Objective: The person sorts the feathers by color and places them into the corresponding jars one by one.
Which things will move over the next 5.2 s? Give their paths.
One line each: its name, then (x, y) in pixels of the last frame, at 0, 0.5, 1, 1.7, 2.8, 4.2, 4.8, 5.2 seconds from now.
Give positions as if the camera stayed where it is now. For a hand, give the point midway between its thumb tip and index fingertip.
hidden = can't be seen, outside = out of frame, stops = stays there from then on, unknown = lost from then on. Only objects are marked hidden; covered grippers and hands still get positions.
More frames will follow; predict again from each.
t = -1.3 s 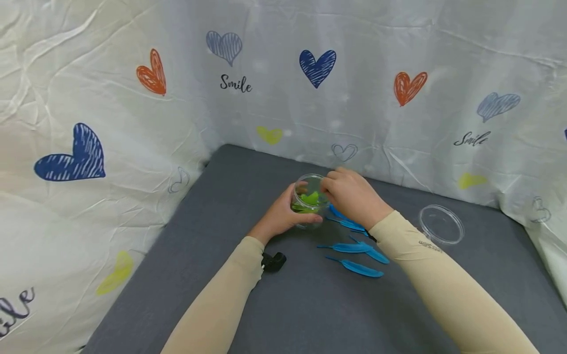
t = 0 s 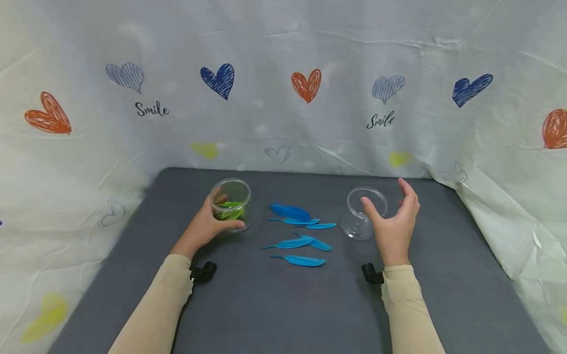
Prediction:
clear plastic jar: (363, 213) (362, 212) (357, 211) hidden (350, 209) stops
wide blue feather: (291, 211) (291, 211) (291, 211) (293, 211) (309, 186) (350, 206) (347, 214) (347, 214)
left hand: (216, 202) (222, 190) (268, 197) (261, 207) (274, 183) (325, 192) (308, 183) (270, 205)
right hand: (360, 189) (350, 199) (341, 203) unknown

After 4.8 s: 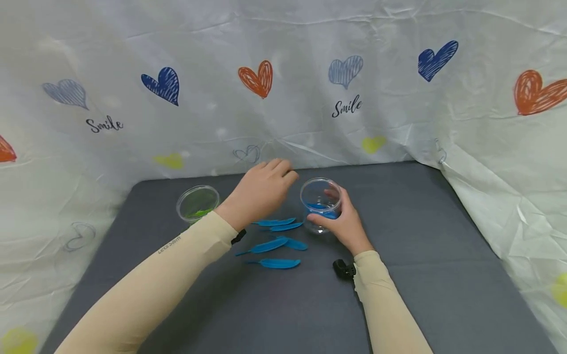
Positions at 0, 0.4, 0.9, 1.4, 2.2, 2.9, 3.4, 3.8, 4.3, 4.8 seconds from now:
slender blue feather: (274, 222) (274, 222) (274, 222) (274, 220) (275, 222) (276, 190) (302, 188) (312, 196) (318, 201) (317, 203)
left hand: (275, 183) (240, 210) (235, 223) (234, 224) (234, 231) (229, 199) (253, 186) (269, 189) (288, 191) (294, 187)

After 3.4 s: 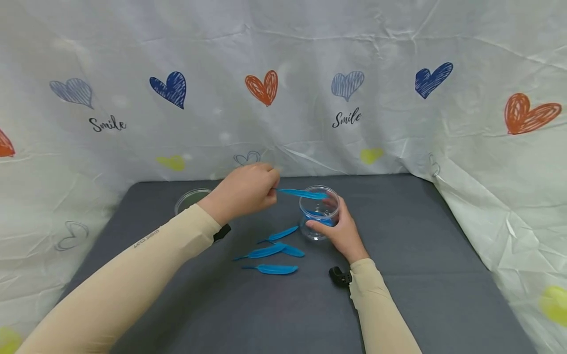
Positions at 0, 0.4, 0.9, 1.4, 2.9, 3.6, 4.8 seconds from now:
slender blue feather: (302, 194) (312, 202) (317, 208) (315, 210) hidden hidden hidden
slender blue feather: (265, 252) (265, 252) (265, 252) (265, 252) (265, 252) (265, 250) (282, 206)
left hand: (253, 191) (269, 194) (287, 198) (293, 193) (226, 256) (224, 258) (235, 208)

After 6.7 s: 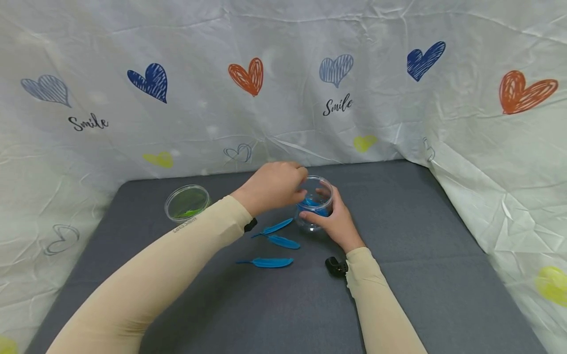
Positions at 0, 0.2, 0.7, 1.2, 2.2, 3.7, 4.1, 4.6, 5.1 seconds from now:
slender blue feather: (283, 242) (283, 242) (283, 242) (283, 242) (284, 238) (279, 197) (294, 193) (308, 199) (309, 203)
left hand: (285, 189) (279, 184) (256, 202) (248, 233) (245, 238) (232, 198) (249, 186) (271, 190) (278, 199)

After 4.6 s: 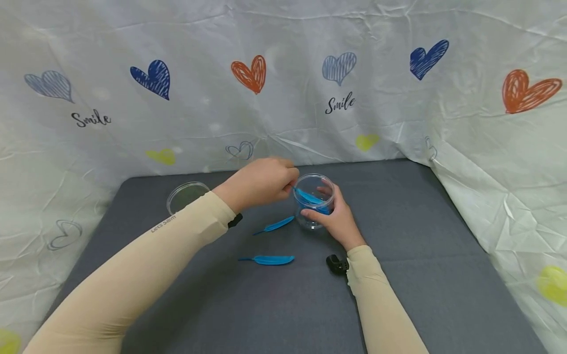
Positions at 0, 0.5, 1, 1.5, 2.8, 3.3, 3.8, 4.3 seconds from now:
slender blue feather: (273, 260) (273, 260) (273, 260) (273, 260) (273, 260) (271, 259) (268, 249) (267, 233)
left hand: (272, 188) (279, 197) (274, 197) (253, 214) (230, 256) (226, 260) (223, 256) (221, 234)

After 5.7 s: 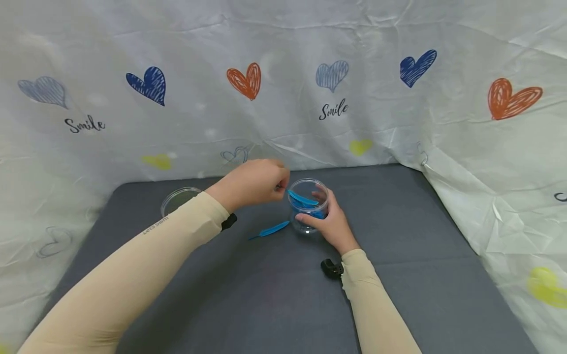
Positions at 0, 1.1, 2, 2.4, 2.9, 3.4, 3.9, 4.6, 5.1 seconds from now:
slender blue feather: (274, 229) (274, 229) (274, 229) (274, 229) (273, 230) (273, 231) (271, 230) (265, 230) (265, 208)
left hand: (263, 190) (276, 183) (243, 223) (238, 238) (238, 239) (238, 241) (237, 241) (232, 242) (226, 221)

